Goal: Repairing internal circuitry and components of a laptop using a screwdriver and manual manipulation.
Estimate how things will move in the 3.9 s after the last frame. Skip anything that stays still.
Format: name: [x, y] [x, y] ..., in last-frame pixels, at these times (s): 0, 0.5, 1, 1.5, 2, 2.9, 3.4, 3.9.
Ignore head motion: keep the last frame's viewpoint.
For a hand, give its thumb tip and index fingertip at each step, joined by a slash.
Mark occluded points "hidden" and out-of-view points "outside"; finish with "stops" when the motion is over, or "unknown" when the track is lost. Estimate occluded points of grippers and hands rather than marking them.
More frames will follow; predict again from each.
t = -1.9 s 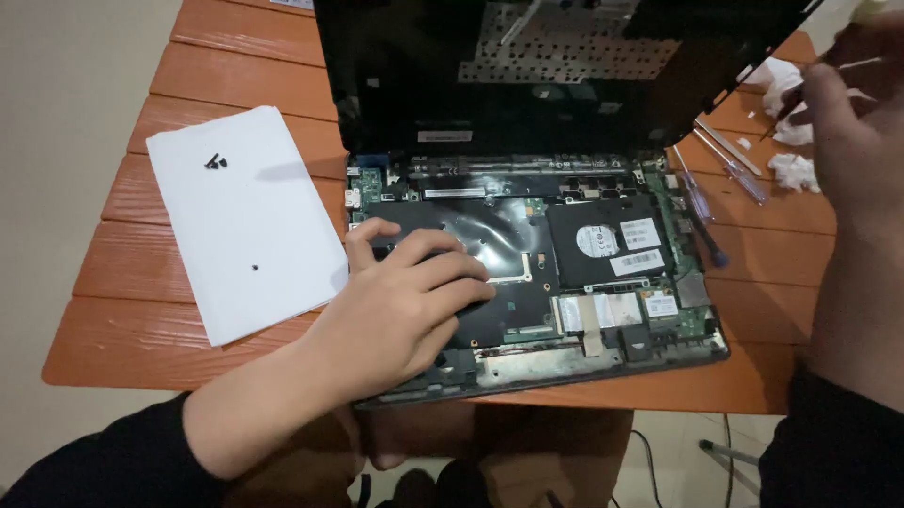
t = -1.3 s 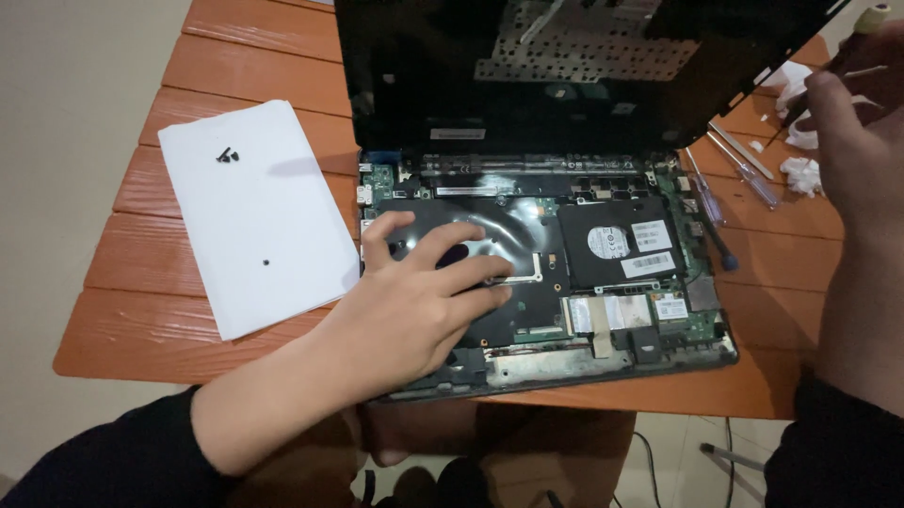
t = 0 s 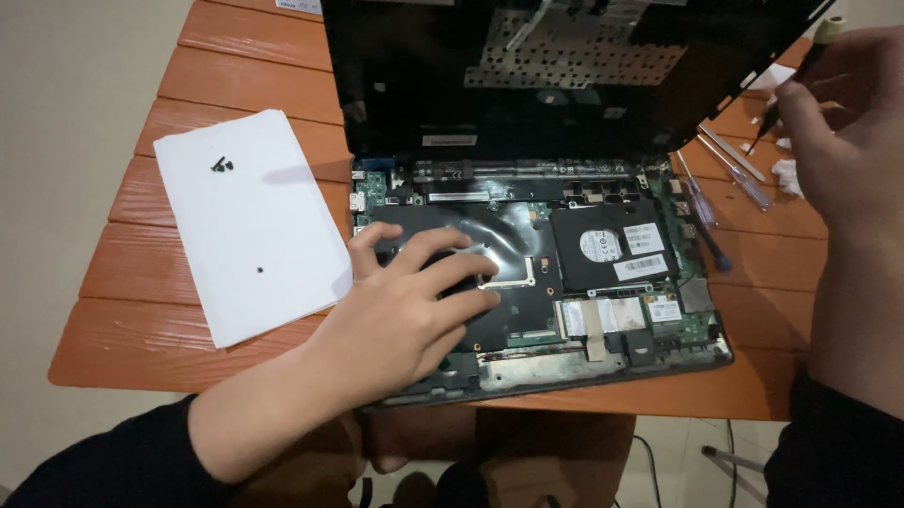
black screwdriver with yellow cap: [794, 82] [789, 86] [788, 88] stops

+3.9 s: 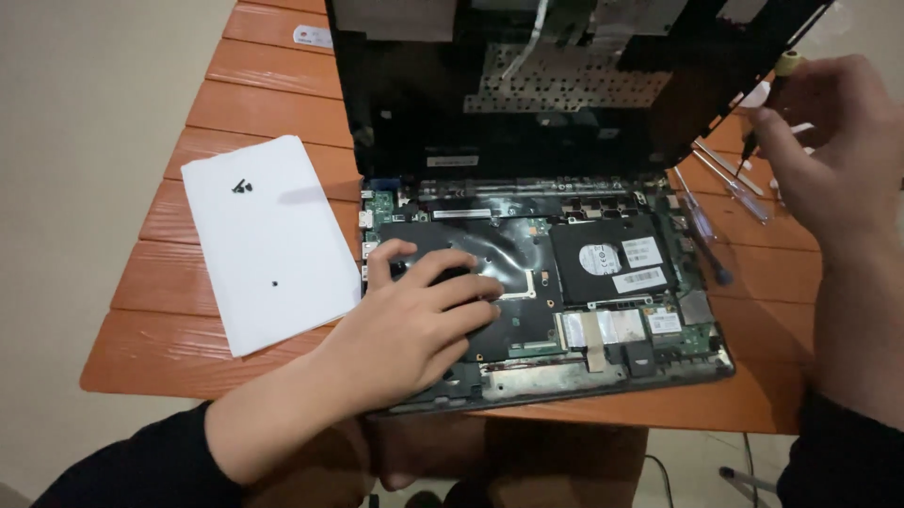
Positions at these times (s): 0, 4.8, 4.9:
black screwdriver with yellow cap: [766, 110] [748, 136] [743, 139]
right hand: [752, 107]/[786, 83] [730, 116]/[751, 113] [728, 117]/[753, 115]

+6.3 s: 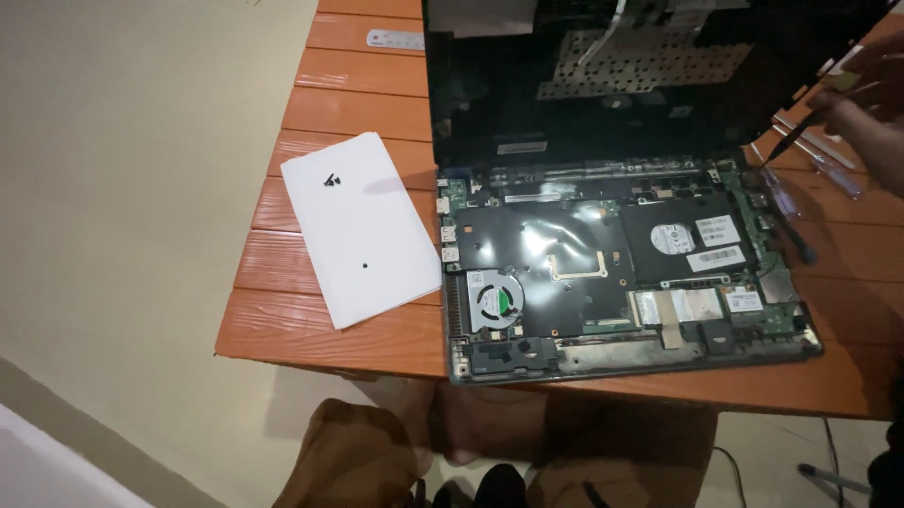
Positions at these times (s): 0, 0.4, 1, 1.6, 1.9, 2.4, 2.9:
black screwdriver with yellow cap: [811, 117] [817, 117] [832, 116] [672, 227] [658, 242] [633, 240] [634, 223]

